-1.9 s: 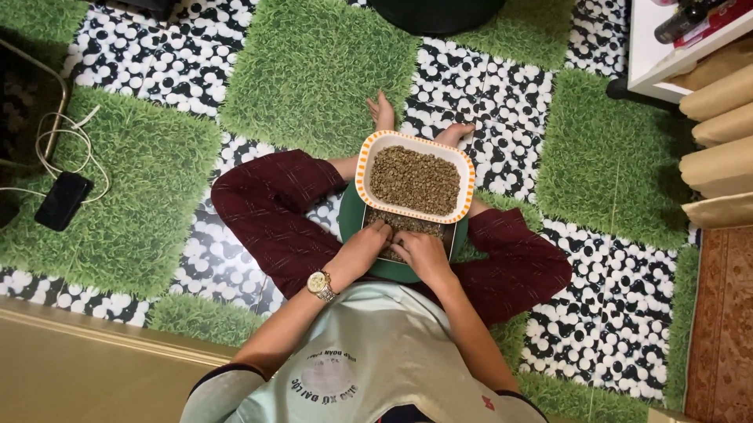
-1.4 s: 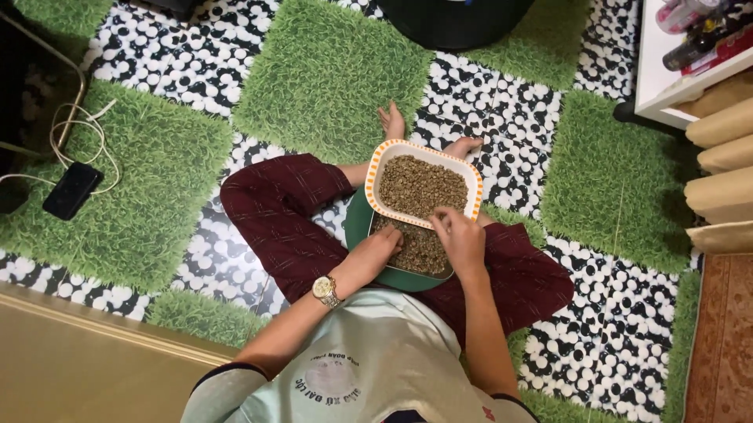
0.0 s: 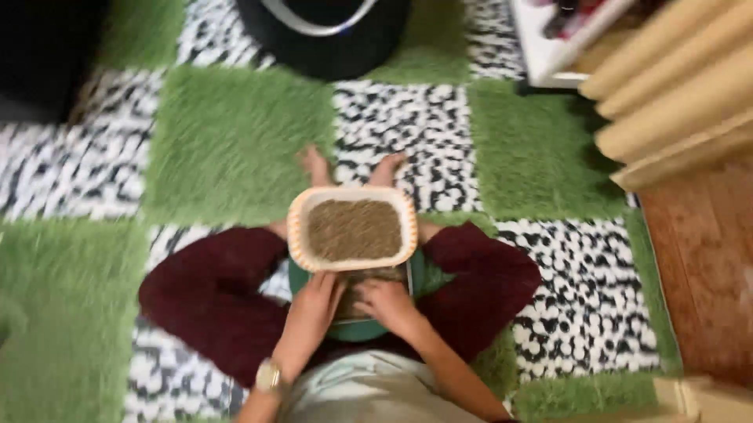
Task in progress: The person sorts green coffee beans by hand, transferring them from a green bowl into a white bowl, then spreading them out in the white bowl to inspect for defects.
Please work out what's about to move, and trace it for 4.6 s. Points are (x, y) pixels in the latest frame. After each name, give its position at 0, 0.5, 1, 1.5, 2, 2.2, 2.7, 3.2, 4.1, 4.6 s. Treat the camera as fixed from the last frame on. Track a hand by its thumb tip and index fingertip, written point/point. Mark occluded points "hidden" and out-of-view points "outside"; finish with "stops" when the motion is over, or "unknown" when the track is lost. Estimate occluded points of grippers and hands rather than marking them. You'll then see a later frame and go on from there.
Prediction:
green coffee beans: (348, 294) (322, 263) (337, 285) (381, 279) (375, 278) (374, 279) (373, 274) (384, 271) stops
left hand: (341, 283)/(336, 274) (317, 288)/(319, 277) (337, 289)/(337, 286) (373, 281)/(367, 285) (377, 279)/(374, 284) (373, 280)/(370, 283) (374, 278)/(368, 279) (376, 275)/(370, 279) (353, 207)/(341, 196) (373, 279)/(366, 272)
right hand: (357, 301)/(362, 292) (338, 282)/(336, 280) (343, 286)/(343, 284) (391, 239)/(393, 238) (377, 278)/(383, 277) (376, 279)/(383, 277) (379, 273)/(379, 272) (391, 242)/(393, 241) (394, 265)/(402, 260) (391, 268)/(401, 265)

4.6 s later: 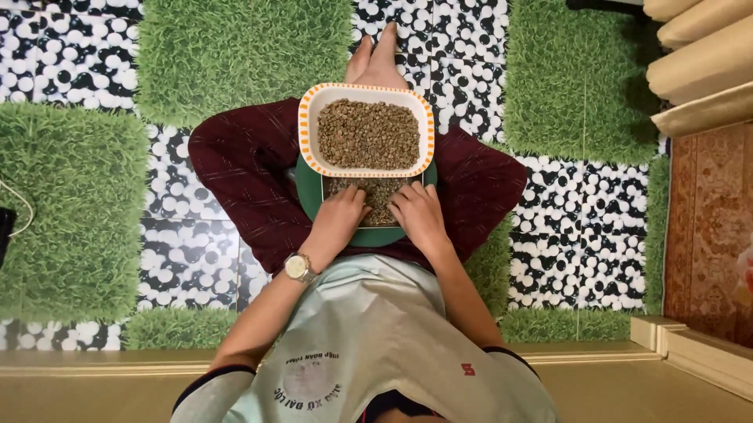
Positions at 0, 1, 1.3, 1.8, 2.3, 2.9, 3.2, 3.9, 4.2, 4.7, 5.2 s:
left hand: (366, 210)/(360, 202) (357, 205)/(364, 197) (361, 207)/(367, 200) (365, 207)/(367, 203) (366, 181)/(367, 177) (351, 147)/(352, 140) (374, 202)/(369, 194) (370, 205)/(369, 196) (370, 203)/(369, 198) (371, 201)/(367, 204) (373, 208)/(369, 211)
right hand: (386, 202)/(397, 200) (388, 201)/(392, 202) (403, 169)/(410, 159) (383, 210)/(384, 200) (383, 205)/(382, 203) (397, 182)/(393, 178) (408, 153)/(411, 138) (381, 203)/(382, 196) (380, 203)/(382, 199) (380, 201)/(380, 200) (389, 189)/(391, 188)

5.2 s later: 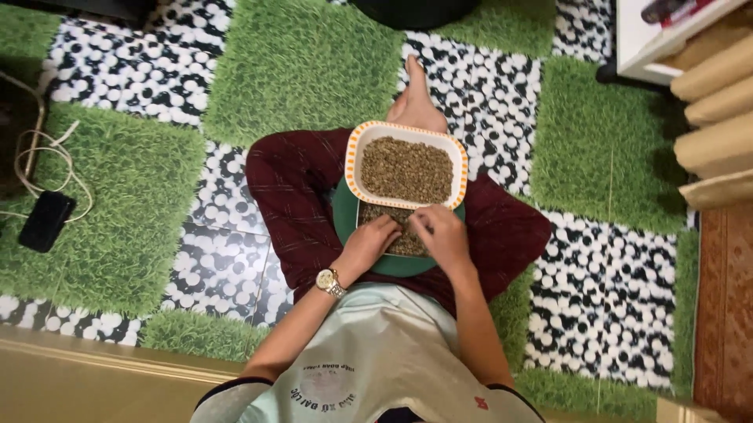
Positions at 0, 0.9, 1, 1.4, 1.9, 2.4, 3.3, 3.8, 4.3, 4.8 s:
green coffee beans: (405, 230) (396, 220) (393, 221) (393, 221) (393, 221) (391, 220) (393, 231) (398, 226) (392, 225) (388, 234)
left hand: (397, 233)/(392, 235) (396, 221)/(388, 213) (389, 229)/(385, 218) (384, 223)/(388, 215) (381, 219)/(387, 212) (385, 191)/(386, 189) (383, 236)/(387, 225) (390, 228)/(388, 227) (375, 187)/(373, 168) (369, 234)/(366, 233)
right hand: (414, 216)/(416, 215) (399, 228)/(400, 222) (398, 229)/(400, 223) (397, 225)/(399, 222) (398, 219)/(401, 218) (404, 216)/(412, 219) (398, 235)/(401, 233) (406, 226)/(409, 222) (412, 205)/(412, 191) (400, 243)/(399, 232)

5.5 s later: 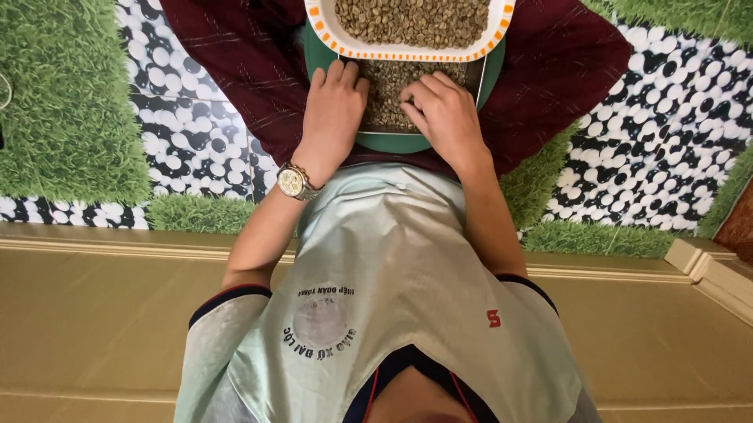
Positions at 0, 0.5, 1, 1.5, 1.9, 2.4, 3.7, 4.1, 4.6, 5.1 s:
green coffee beans: (386, 94) (407, 98) (373, 91) (387, 89) (388, 87) (414, 83) (394, 92) (405, 83) (405, 77) (404, 84)
left hand: (359, 91)/(356, 88) (369, 104)/(365, 99) (386, 11)/outside (375, 81)/(373, 85) (371, 81)/(371, 82) (366, 87)/(376, 81) (371, 3)/outside (396, 83)/(389, 77) (385, 68)/(386, 63) (378, 81)/(392, 70)
right hand: (409, 105)/(410, 99) (434, 28)/(442, 7) (393, 101)/(390, 82) (398, 97)/(396, 80) (396, 98)/(390, 79) (436, 28)/(438, 24) (414, 85)/(416, 78) (414, 92)/(418, 83) (416, 78)/(434, 52) (412, 85)/(414, 77)

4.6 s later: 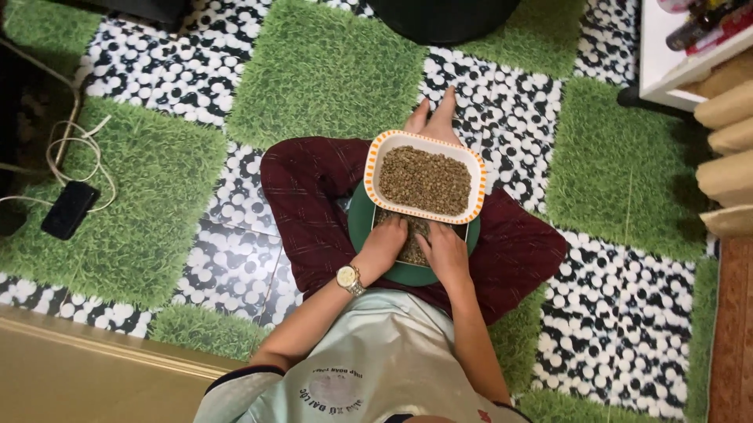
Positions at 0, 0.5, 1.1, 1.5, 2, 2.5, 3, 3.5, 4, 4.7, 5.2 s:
green coffee beans: (412, 237) (411, 239) (413, 236) (413, 236) (413, 235) (409, 245) (408, 242) (415, 209) (407, 238) stops
left hand: (398, 232)/(399, 230) (394, 237)/(404, 232) (402, 236)/(410, 235) (406, 234)/(409, 236) (408, 236)/(408, 238) (405, 243)/(408, 241) (404, 242)/(406, 234) (393, 198)/(408, 189) (398, 241)/(391, 240) (391, 236)/(398, 233) (395, 236)/(403, 233)
right hand: (419, 236)/(431, 224) (417, 239)/(418, 235) (420, 239)/(419, 235) (420, 238)/(420, 235) (421, 228)/(426, 229) (412, 243)/(414, 242) (411, 244)/(414, 243) (431, 203)/(435, 202) (409, 249)/(418, 234) (408, 248)/(411, 241) (411, 240)/(412, 236)

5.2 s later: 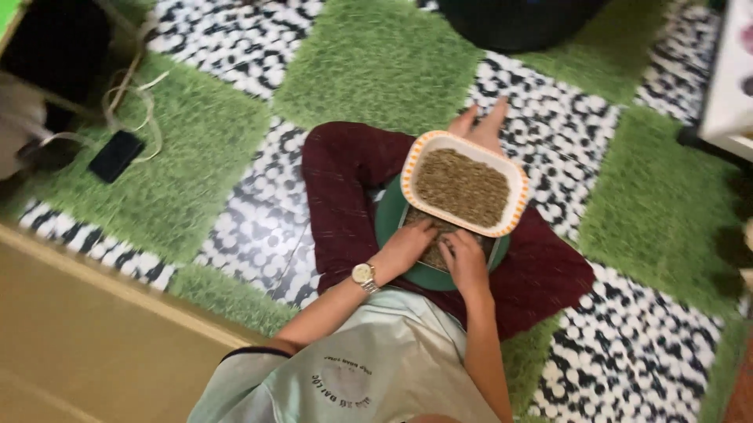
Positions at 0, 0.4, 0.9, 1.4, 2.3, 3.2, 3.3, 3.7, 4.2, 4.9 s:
green coffee beans: (438, 239) (438, 239) (440, 238) (443, 241) (454, 244) (435, 243) stops
left hand: (425, 237)/(433, 236) (428, 237)/(435, 234) (439, 239)/(435, 240) (440, 239)/(438, 240) (450, 235)/(445, 238) (412, 246)/(423, 238) (411, 245)/(424, 235) (415, 244)/(428, 235) (427, 244)/(434, 236) (434, 245)/(435, 243)
right hand: (441, 244)/(443, 240) (444, 242)/(447, 239) (446, 241)/(448, 239) (446, 245)/(448, 242) (468, 219)/(469, 209) (439, 244)/(444, 241) stops

